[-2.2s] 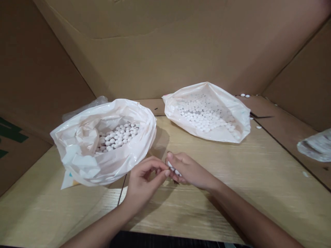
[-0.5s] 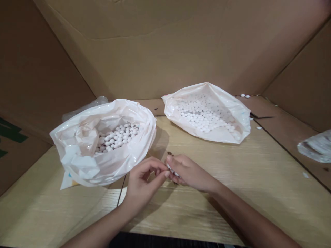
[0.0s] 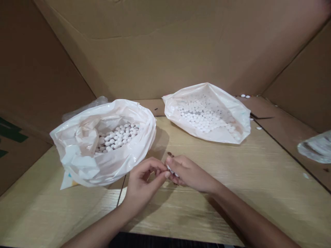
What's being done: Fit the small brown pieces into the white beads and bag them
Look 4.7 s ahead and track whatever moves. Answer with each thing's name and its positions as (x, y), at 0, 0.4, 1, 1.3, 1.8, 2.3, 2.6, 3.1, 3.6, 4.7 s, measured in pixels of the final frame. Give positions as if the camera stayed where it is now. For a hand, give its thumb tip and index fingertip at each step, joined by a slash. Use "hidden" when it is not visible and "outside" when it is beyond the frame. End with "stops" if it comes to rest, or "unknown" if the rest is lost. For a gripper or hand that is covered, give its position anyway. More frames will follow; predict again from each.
handful of white beads: (174, 172) (173, 173) (171, 171) hidden hidden hidden hidden (177, 175) (181, 168) (185, 162)
single white bead: hidden hidden hidden hidden hidden hidden hidden (170, 168) (163, 170) hidden
left hand: (169, 172)/(167, 174) (169, 172)/(167, 175) (170, 173)/(167, 175) (169, 173)/(167, 175) (169, 173)/(167, 176) (169, 173)/(167, 177) (169, 172)/(166, 177) (169, 172)/(167, 175) (155, 176)/(157, 179) (165, 171)/(170, 173)
right hand: (165, 157)/(171, 180) (165, 158)/(172, 180) (165, 159)/(173, 181) (166, 161)/(174, 182) (166, 163)/(174, 183) (164, 167)/(172, 185) (164, 167)/(172, 184) (169, 158)/(170, 181) (173, 147)/(170, 171) (179, 140)/(175, 164)

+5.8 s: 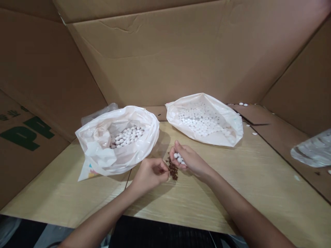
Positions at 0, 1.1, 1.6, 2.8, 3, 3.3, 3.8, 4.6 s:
handful of white beads: (179, 158) (174, 164) (174, 164) (173, 165) (173, 165) (173, 165) stops
left hand: (167, 173)/(167, 175) (168, 167)/(171, 168) (169, 166)/(170, 168) (170, 166)/(168, 165) (169, 166)/(168, 166) (169, 167)/(169, 167) (170, 166)/(166, 167) (171, 166)/(164, 167)
right hand: (173, 140)/(172, 160) (165, 147)/(167, 161) (167, 148)/(168, 159) (166, 149)/(168, 160) (166, 149)/(168, 159) (166, 149)/(168, 160) (165, 151)/(167, 160) (165, 155)/(168, 161)

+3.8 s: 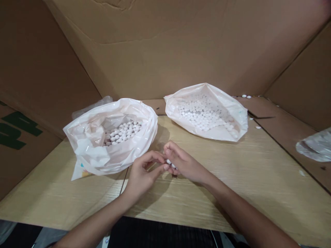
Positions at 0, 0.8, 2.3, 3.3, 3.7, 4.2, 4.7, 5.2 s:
handful of white beads: (171, 164) (170, 166) (174, 165) (182, 154) (184, 152) (186, 150) (186, 151) (186, 153)
left hand: (169, 165)/(165, 166) (170, 164)/(163, 166) (168, 168)/(169, 169) (158, 163)/(165, 162) (165, 164)/(173, 159) (168, 164)/(174, 166) (170, 166)/(173, 169) (170, 166)/(173, 170)
right hand: (164, 149)/(166, 158) (163, 153)/(166, 159) (166, 149)/(164, 157) (174, 133)/(172, 147) (178, 130)/(176, 144) (179, 133)/(178, 143) (177, 135)/(182, 146) (176, 134)/(183, 150)

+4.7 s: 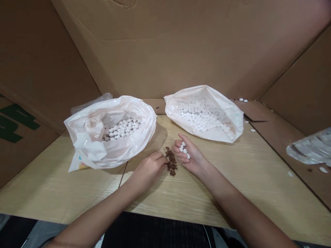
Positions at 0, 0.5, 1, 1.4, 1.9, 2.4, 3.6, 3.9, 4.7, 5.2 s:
handful of white beads: (184, 149) (184, 152) (185, 152) (183, 152) (177, 162) (176, 163) (173, 163) (173, 164) (171, 166) (171, 168)
small brown piece: hidden hidden hidden (167, 161) (163, 153) (165, 155) hidden hidden hidden hidden
left hand: (167, 164)/(170, 167) (168, 164)/(170, 168) (167, 164)/(169, 170) (167, 160)/(168, 164) (160, 155)/(162, 156) (164, 155)/(164, 155) (168, 160)/(169, 165) (168, 160)/(168, 165) (168, 160)/(168, 163) (167, 160)/(166, 164)
right hand: (176, 134)/(180, 145) (175, 134)/(181, 149) (177, 133)/(182, 149) (176, 134)/(180, 149) (163, 147)/(166, 159) (166, 155)/(168, 160) (166, 140)/(165, 162) (164, 141)/(165, 164) (163, 143)/(164, 165) (163, 147)/(167, 170)

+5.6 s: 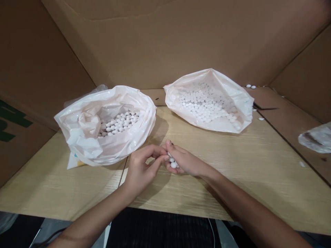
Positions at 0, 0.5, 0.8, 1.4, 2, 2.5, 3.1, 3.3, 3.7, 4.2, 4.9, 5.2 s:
handful of white beads: (173, 162) (174, 157) (173, 157) (173, 159) (171, 162) (170, 160) (170, 161) (170, 160) (170, 161) (174, 159) (176, 165) (179, 154)
left hand: (168, 156)/(167, 159) (170, 158)/(171, 158) (171, 159)/(168, 157) (174, 162)/(165, 155) (172, 163)/(162, 157) (168, 159)/(161, 157) (169, 157)/(163, 159) (169, 158)/(163, 160) (168, 159)/(162, 161) (173, 158)/(167, 153) (174, 161)/(162, 158) (170, 154)/(165, 150)
right hand: (163, 140)/(166, 162) (167, 133)/(164, 152) (166, 134)/(163, 151) (164, 137)/(164, 159) (163, 141)/(164, 158) (164, 139)/(163, 157) (163, 138)/(162, 157) (163, 139)/(161, 157) (164, 140)/(162, 157) (165, 135)/(164, 155) (163, 144)/(164, 159) (170, 129)/(170, 145)

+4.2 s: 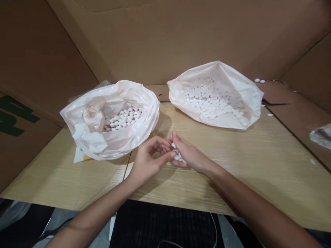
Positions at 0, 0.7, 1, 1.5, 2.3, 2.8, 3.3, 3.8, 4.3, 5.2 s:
handful of white beads: (177, 154) (180, 160) (182, 149) (193, 136) (192, 137) (187, 142) (181, 148) stops
small brown piece: hidden hidden hidden hidden (172, 149) (174, 150) (175, 152) (176, 154) (176, 155) hidden
left hand: (177, 153)/(171, 148) (178, 156)/(166, 153) (173, 149)/(168, 146) (173, 152)/(177, 152) (174, 151)/(173, 152) (176, 151)/(174, 151) (176, 155)/(176, 152) (179, 157)/(177, 156) (181, 157)/(177, 157) (179, 157)/(181, 153)
right hand: (169, 130)/(167, 150) (167, 139)/(168, 154) (173, 124)/(174, 141) (190, 109)/(188, 128) (188, 111)/(186, 130) (180, 119)/(179, 136) (174, 125)/(173, 142) (172, 127)/(172, 145) (171, 128)/(172, 145) (172, 130)/(175, 143)

